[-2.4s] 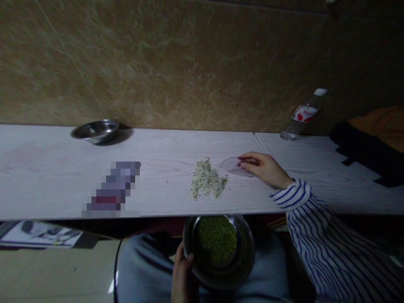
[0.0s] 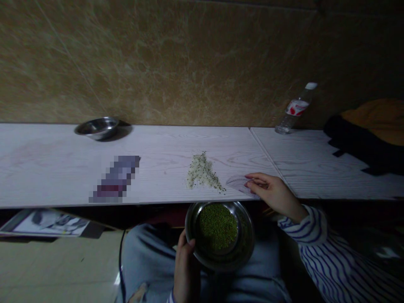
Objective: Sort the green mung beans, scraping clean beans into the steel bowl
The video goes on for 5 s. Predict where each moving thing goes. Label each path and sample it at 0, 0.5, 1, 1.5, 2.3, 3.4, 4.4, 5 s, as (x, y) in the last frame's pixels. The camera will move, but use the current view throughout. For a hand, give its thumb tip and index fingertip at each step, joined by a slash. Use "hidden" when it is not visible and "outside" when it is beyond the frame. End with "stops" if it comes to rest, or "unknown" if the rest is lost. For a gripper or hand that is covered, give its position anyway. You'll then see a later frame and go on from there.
clear plastic protractor: (240, 183) (239, 189) (239, 190) (239, 190) (237, 188) (235, 189) (232, 187) (231, 176)
right hand: (245, 184)/(242, 178) (246, 189)/(241, 184) (247, 191)/(243, 186) (247, 190)/(242, 185) (245, 188)/(241, 183) (241, 190)/(237, 184) (238, 187)/(233, 182) (237, 174)/(232, 169)

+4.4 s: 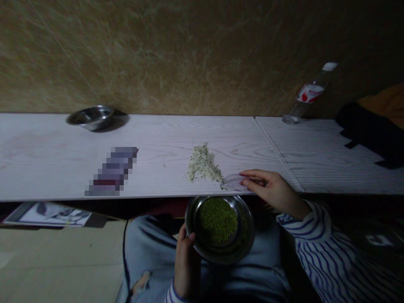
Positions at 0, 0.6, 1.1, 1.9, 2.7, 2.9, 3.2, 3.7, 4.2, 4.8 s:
clear plastic protractor: (235, 181) (234, 170) (236, 176) (238, 179) (234, 182) (231, 187) (233, 183) (222, 171) (226, 164) (228, 173)
right hand: (242, 181)/(236, 176) (241, 168)/(236, 162) (243, 175)/(237, 169) (247, 178)/(240, 173) (242, 181)/(234, 176) (240, 184)/(232, 180) (242, 181)/(235, 176) (227, 169)/(220, 164) (232, 163)/(226, 157) (234, 171)/(227, 166)

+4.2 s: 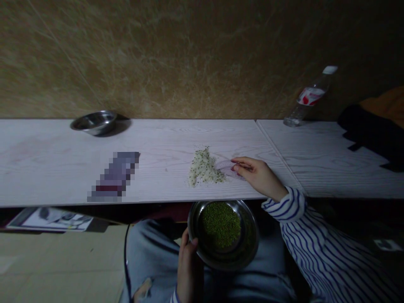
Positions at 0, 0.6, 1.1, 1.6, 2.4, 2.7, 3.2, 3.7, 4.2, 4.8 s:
clear plastic protractor: (227, 168) (230, 177) (238, 184) (231, 185) (228, 182) (225, 180) (220, 177) (224, 182) (224, 185) (218, 181)
right hand: (233, 167)/(228, 162) (235, 176)/(228, 171) (246, 182)/(239, 178) (238, 183)/(231, 178) (234, 180)/(227, 176) (231, 179)/(224, 174) (227, 176)/(221, 171) (234, 180)/(226, 176) (234, 182)/(227, 178) (227, 179)/(219, 175)

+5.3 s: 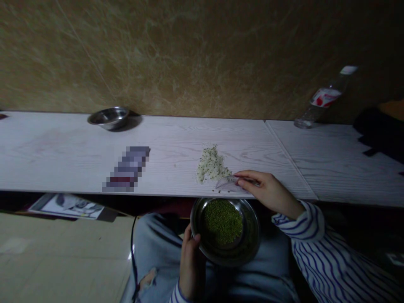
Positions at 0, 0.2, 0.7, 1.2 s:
clear plastic protractor: (228, 183) (220, 185) (220, 185) (221, 169)
steel bowl of mung beans: (225, 230) (226, 231) (224, 230) (216, 226)
left hand: (198, 231)/(199, 218) (198, 231)/(199, 218) (197, 231)/(197, 219) (190, 224)/(192, 215)
right hand: (238, 181)/(230, 176) (230, 184)/(222, 179) (231, 182)/(222, 178) (230, 166)/(221, 163)

